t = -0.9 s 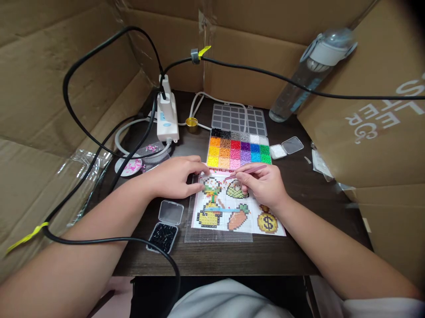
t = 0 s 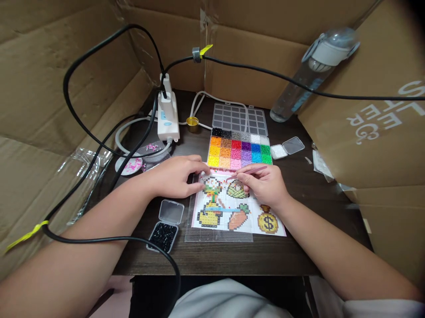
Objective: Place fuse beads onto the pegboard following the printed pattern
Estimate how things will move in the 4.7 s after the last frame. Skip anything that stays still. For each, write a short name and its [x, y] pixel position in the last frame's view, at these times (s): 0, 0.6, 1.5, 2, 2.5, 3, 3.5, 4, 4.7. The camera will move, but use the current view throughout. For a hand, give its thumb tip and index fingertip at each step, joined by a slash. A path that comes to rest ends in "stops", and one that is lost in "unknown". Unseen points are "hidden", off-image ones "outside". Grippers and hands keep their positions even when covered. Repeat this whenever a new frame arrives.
pink tweezers: [243, 174] [230, 178] [228, 179] [249, 162] [244, 174] stops
right hand: [234, 174]/[234, 177] [215, 180]/[216, 183] [215, 185]/[213, 186] [244, 161]/[242, 165] [236, 176]/[234, 177] stops

